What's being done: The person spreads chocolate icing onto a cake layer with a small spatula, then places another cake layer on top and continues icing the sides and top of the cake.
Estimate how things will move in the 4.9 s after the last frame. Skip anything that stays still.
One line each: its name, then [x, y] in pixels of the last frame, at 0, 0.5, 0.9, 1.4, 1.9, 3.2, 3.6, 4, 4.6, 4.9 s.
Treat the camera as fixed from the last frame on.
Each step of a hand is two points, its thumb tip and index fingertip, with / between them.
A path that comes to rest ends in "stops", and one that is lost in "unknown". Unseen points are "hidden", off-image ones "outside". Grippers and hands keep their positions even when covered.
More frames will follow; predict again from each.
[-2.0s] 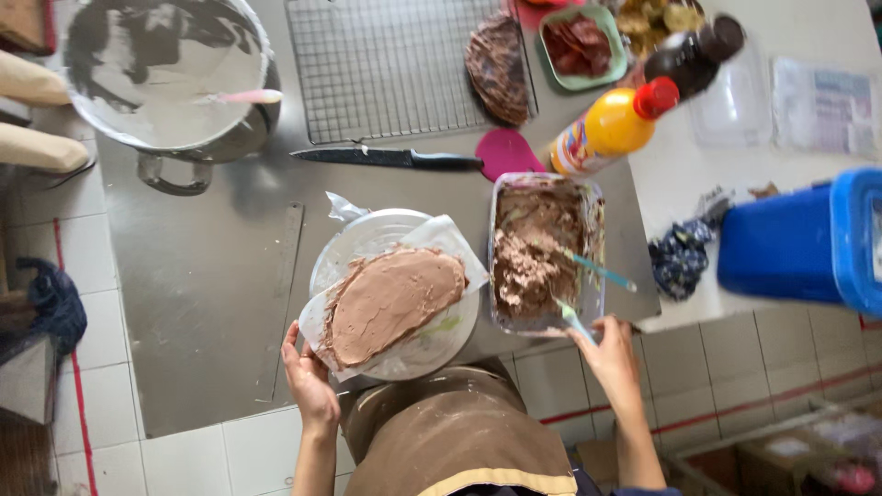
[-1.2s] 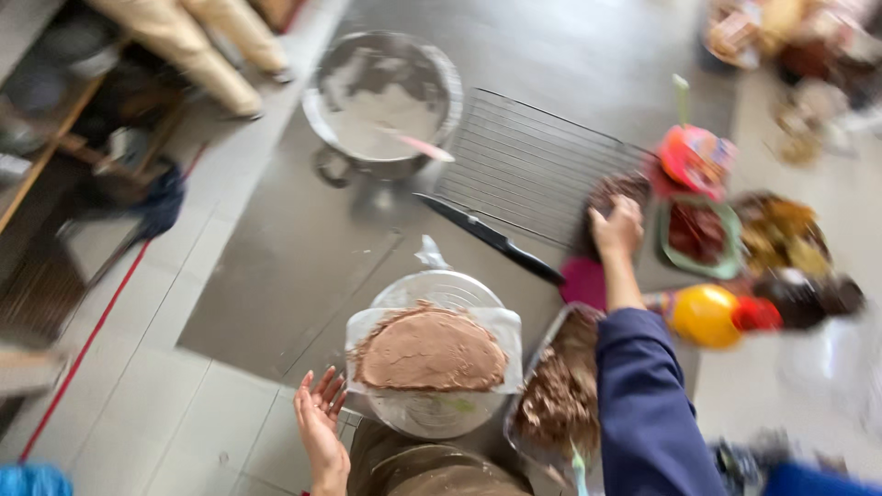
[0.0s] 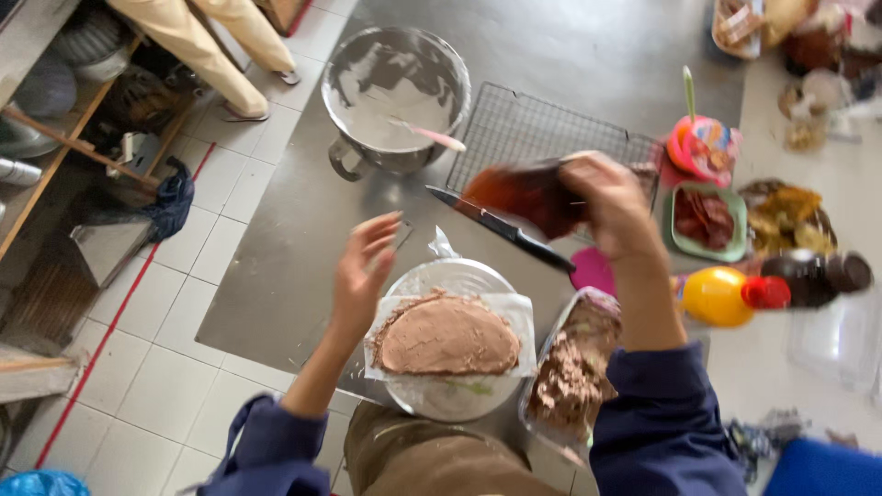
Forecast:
dark half-round chocolate cake layer: [531, 197] [463, 272] [473, 303] [487, 314] [465, 310] [465, 298] [466, 297] [464, 304] stops
left hand: [389, 251]/[390, 221] [443, 263]/[445, 257] [470, 337]/[478, 262] [454, 273]/[479, 269] [426, 294]/[438, 284] [412, 282]/[409, 281] [411, 280]/[406, 281] [418, 287]/[406, 292] [416, 296]/[401, 299] [414, 296]/[400, 300]
right hand: [578, 166]/[572, 162] [490, 276]/[484, 261] [483, 303]/[475, 290] [529, 302]/[498, 283] [504, 323]/[493, 310] [520, 305]/[509, 299] [520, 304]/[510, 300] [521, 311]/[520, 310] [513, 316]/[521, 318] [519, 314]/[528, 321]

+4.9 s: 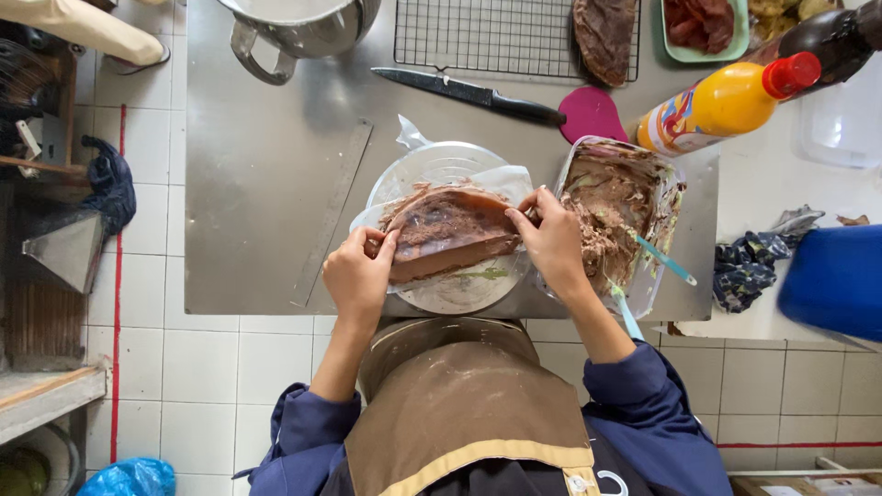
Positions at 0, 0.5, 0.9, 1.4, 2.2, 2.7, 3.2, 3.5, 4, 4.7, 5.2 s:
small teal spatula: [656, 254] [656, 254] [656, 254] [656, 254] [666, 241] [676, 267] [661, 212] [650, 225] [645, 233] [607, 248] [623, 245]
left hand: [395, 235]/[382, 244] [398, 248]/[374, 252] [404, 254]/[404, 232] [459, 271]/[443, 224] [596, 326]/[605, 275] [582, 306]/[563, 253] [586, 307]/[566, 251] [587, 310]/[565, 253] [588, 310]/[565, 252] [556, 338]/[566, 324] [354, 245]/[347, 229]
right hand: [511, 212]/[523, 215] [513, 233]/[535, 226] [495, 247]/[489, 228] [463, 251]/[472, 208] [680, 266]/[680, 247] [692, 282]/[693, 275] [682, 224]/[677, 214] [665, 227]/[658, 221] [662, 235]/[652, 229] [637, 261]/[627, 251] [642, 261]/[635, 249]

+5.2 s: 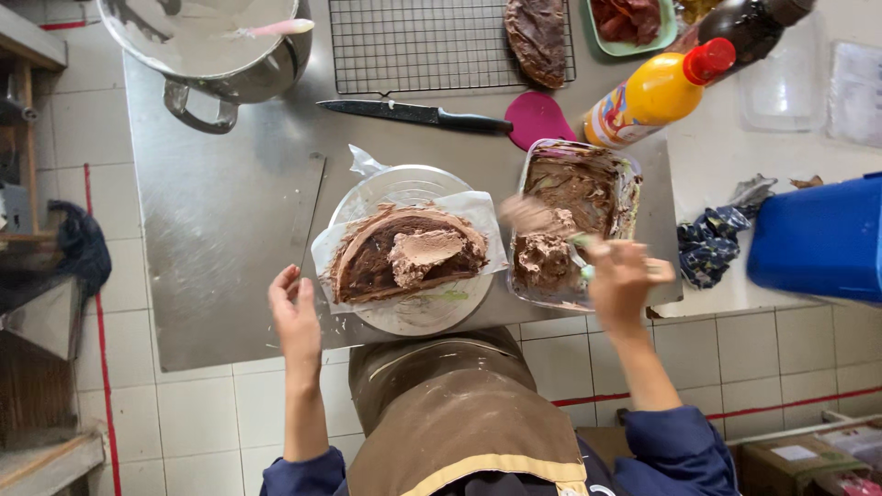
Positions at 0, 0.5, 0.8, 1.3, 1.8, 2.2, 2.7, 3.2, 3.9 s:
dark half-round chocolate cake layer: [405, 256] [402, 253] [401, 257] [390, 264] [373, 265] stops
iced half-round cake on parchment paper: [405, 256] [402, 253] [401, 257] [390, 264] [373, 265] stops
round cake turntable: [411, 249] [402, 245] [401, 246] [391, 251] [374, 255] stops
offset spatula with pale blue handle: [586, 270] [586, 273] [590, 285] [499, 300] [446, 295] [445, 309] [463, 299] [472, 271] [438, 304]
small teal spatula: [569, 237] [597, 271] stops
left hand: [302, 279]/[295, 264] [306, 288]/[327, 280] [315, 295]/[339, 289] [317, 302]/[345, 293] [313, 302]/[343, 290] [310, 298]/[338, 290] [306, 295]/[336, 287] [299, 291]/[331, 280] [299, 288]/[331, 278]
right hand: [591, 250]/[582, 239] [593, 288]/[615, 283] [599, 310]/[609, 299] [503, 328]/[507, 318] [449, 313]/[453, 298] [452, 325]/[449, 302] [461, 322]/[464, 306] [467, 301]/[466, 282] [433, 330]/[437, 312]

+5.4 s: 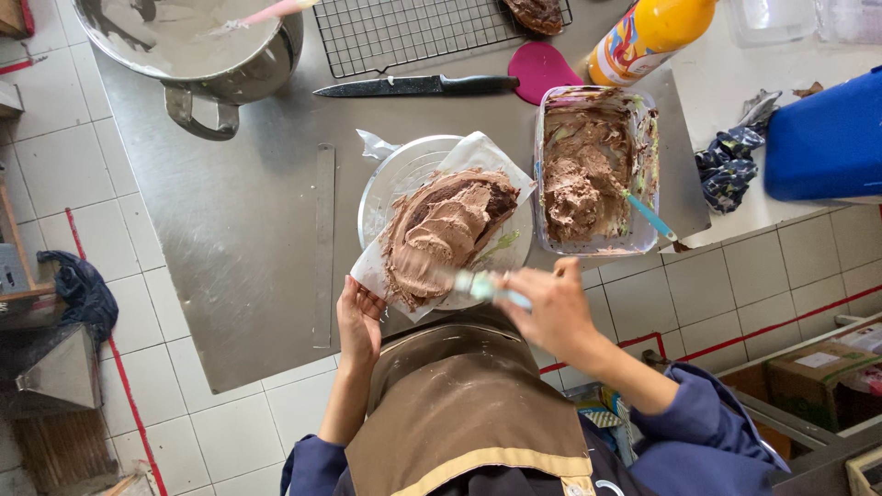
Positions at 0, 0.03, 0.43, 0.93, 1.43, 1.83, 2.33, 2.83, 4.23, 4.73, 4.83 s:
offset spatula with pale blue handle: [477, 284] [474, 294] [469, 292] [476, 247] [463, 294] [484, 247] [511, 233] [511, 244] [479, 229] [486, 222] [476, 246]
left hand: [346, 278]/[369, 265] [346, 278]/[369, 265] [343, 276]/[365, 261] [347, 279]/[369, 261] [350, 281]/[370, 263] [346, 280]/[368, 262] [345, 285]/[368, 268] [345, 290]/[369, 277] [360, 292]/[383, 279] stops
right hand: [498, 301]/[495, 281] [495, 307]/[492, 288] [491, 299]/[480, 278] [491, 270]/[485, 250] [486, 293]/[488, 279] [502, 264]/[501, 248] [519, 256]/[521, 241] [524, 263]/[528, 251] [497, 240]/[498, 225] [498, 242]/[497, 226] [497, 253]/[500, 238]

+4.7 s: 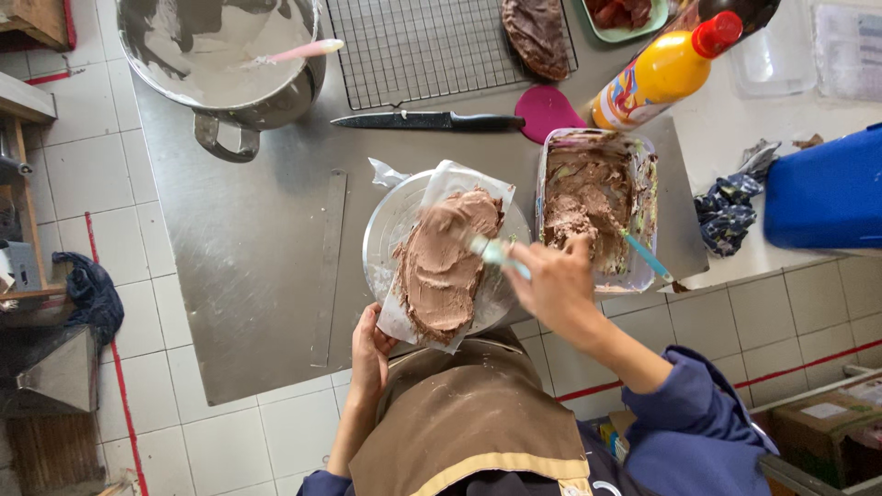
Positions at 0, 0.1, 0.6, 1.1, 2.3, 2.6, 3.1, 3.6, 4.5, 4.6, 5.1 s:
offset spatula with pale blue handle: [492, 251] [482, 274] [479, 291] [526, 239] [500, 284] [479, 331] [494, 288] [477, 280] [471, 290] [503, 257] [504, 288]
left hand: [368, 312]/[388, 300] [368, 311]/[387, 299] [366, 306]/[383, 293] [369, 305]/[390, 302] [355, 302]/[373, 285] [353, 299]/[374, 281] [344, 295]/[364, 273] [339, 295]/[360, 271] [343, 295]/[370, 276] stops
right hand: [503, 271]/[503, 255] [502, 281]/[505, 266] [501, 298]/[498, 286] [527, 269]/[534, 260] [517, 305]/[518, 293] [503, 338]/[507, 327] [507, 315]/[507, 300] [491, 301]/[495, 293] [490, 299]/[495, 289] [511, 284]/[518, 277] [519, 308]/[529, 298]

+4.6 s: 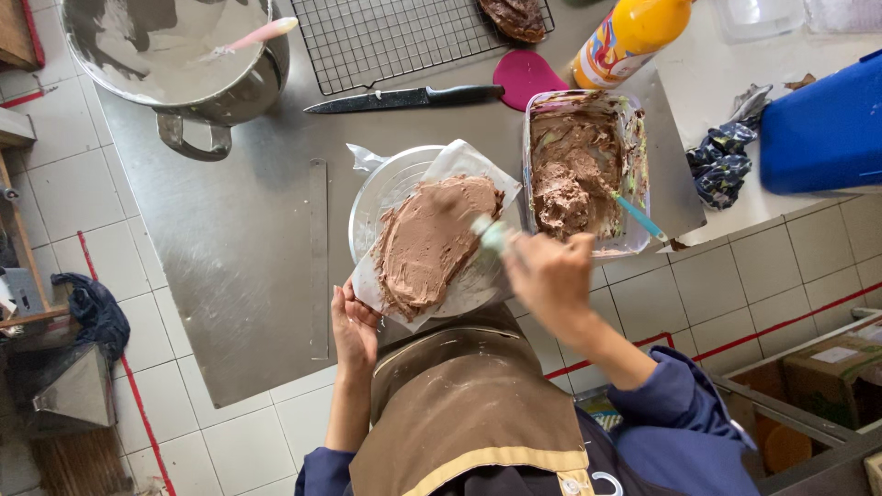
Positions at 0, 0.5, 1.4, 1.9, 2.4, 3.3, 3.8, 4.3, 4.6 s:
offset spatula with pale blue handle: [492, 234] [495, 267] [481, 255] [469, 254] [471, 260] [615, 252] stops
left hand: [335, 288]/[361, 267] [339, 287]/[365, 269] [333, 284]/[361, 266] [331, 285]/[359, 269] [334, 286]/[362, 272] [331, 280]/[357, 272] [347, 278]/[369, 264] [344, 291]/[342, 282] [316, 287]/[313, 280]
right hand: [500, 260]/[507, 253] [511, 284]/[520, 273] [495, 280]/[494, 265] [482, 275]/[484, 264] [492, 261]/[500, 250] [631, 261]/[631, 254] [625, 207]/[631, 197] [554, 39]/[556, 27] [549, 32]/[553, 29]

